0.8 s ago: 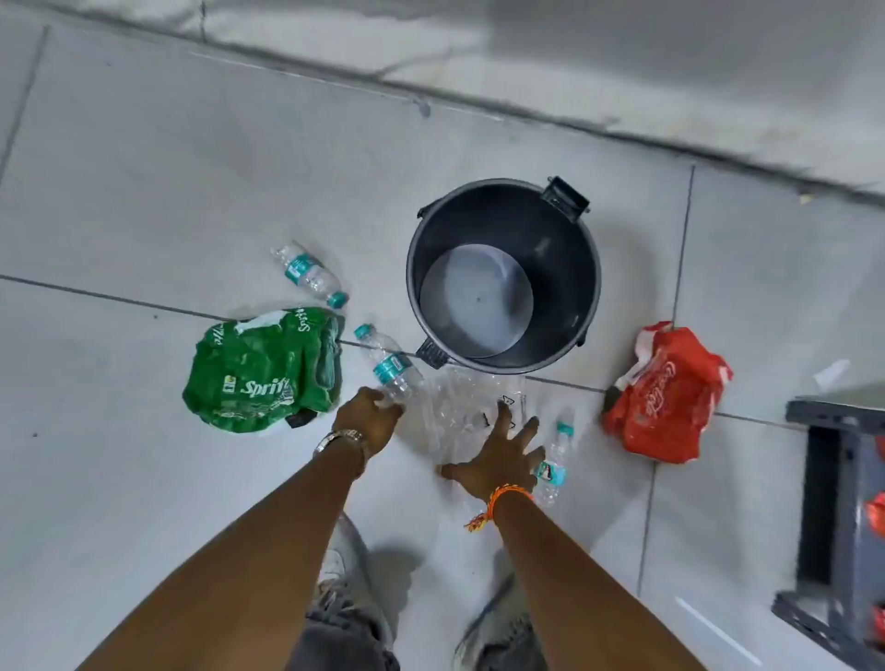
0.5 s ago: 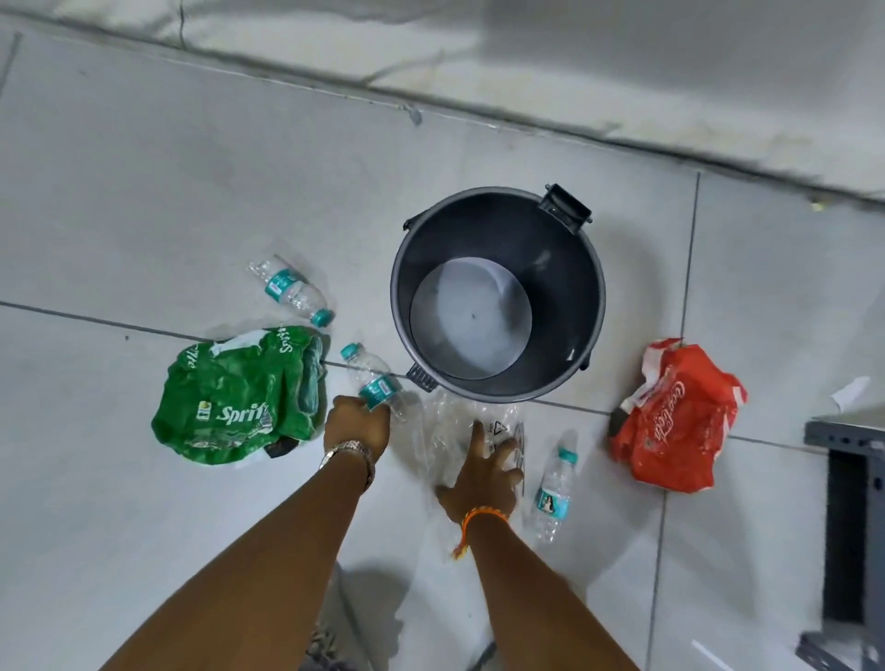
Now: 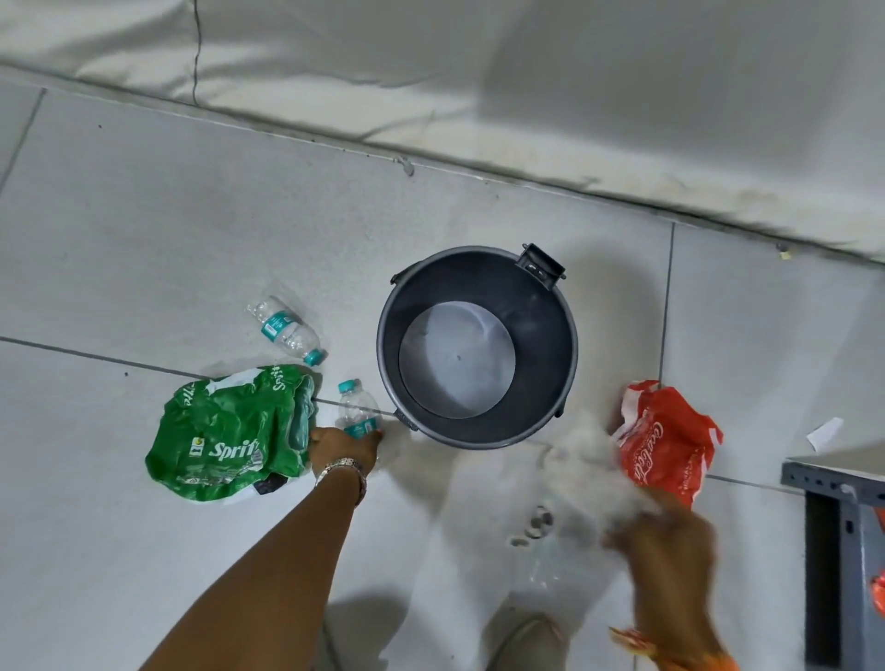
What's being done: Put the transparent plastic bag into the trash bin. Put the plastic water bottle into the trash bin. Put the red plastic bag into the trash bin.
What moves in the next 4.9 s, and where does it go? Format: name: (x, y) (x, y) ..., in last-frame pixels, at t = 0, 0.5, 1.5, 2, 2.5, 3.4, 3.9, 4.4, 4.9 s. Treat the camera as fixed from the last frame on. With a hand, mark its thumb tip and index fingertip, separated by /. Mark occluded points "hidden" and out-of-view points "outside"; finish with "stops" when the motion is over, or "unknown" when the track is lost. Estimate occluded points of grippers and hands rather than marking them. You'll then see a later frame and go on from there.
transparent plastic bag: (574, 505) (464, 330) (489, 348) stops
small water bottle with teal label: (359, 419) (358, 420) (459, 332) (429, 371) stops
small water bottle with teal label: (537, 535) (537, 535) (537, 535) (526, 533) (579, 346) (492, 335) hidden hidden hidden
red Coca-Cola plastic bag: (666, 443) (666, 443) (666, 443) (666, 443) (666, 443) (631, 442) (491, 337) (475, 341) (509, 343)
left hand: (386, 430)/(322, 440) (381, 441)/(339, 445) (477, 371)/(439, 333) (386, 342)/(358, 326) (384, 340)/(375, 327) (386, 342)/(382, 330) (385, 339)/(379, 328) (359, 358)/(354, 343) (189, 491)/(186, 477)
right hand: (613, 525)/(614, 487) (527, 363)/(519, 350) (578, 504)/(588, 493) (511, 520)/(548, 510) (570, 321)/(614, 298) (601, 440)/(617, 417) (485, 361)/(459, 307) (434, 353)/(455, 324) (240, 478)/(245, 397)

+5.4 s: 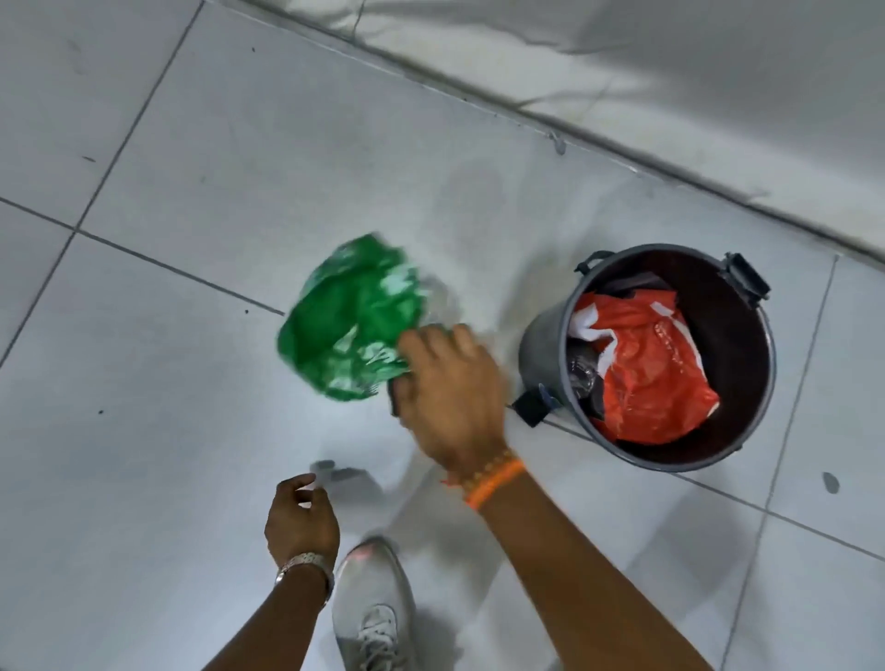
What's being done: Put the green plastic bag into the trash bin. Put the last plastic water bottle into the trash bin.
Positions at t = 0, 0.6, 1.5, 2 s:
small water bottle with teal label: (415, 297) (415, 297) (586, 287) (620, 342)
green Sprite plastic bag: (354, 318) (631, 343) (676, 345) (676, 345)
left hand: (312, 490)/(311, 478) (389, 472)/(392, 455) (439, 411)/(445, 401) (559, 369)/(567, 324)
right hand: (412, 373)/(408, 351) (617, 393)/(642, 375) (537, 312)/(548, 273) (617, 392)/(623, 344)

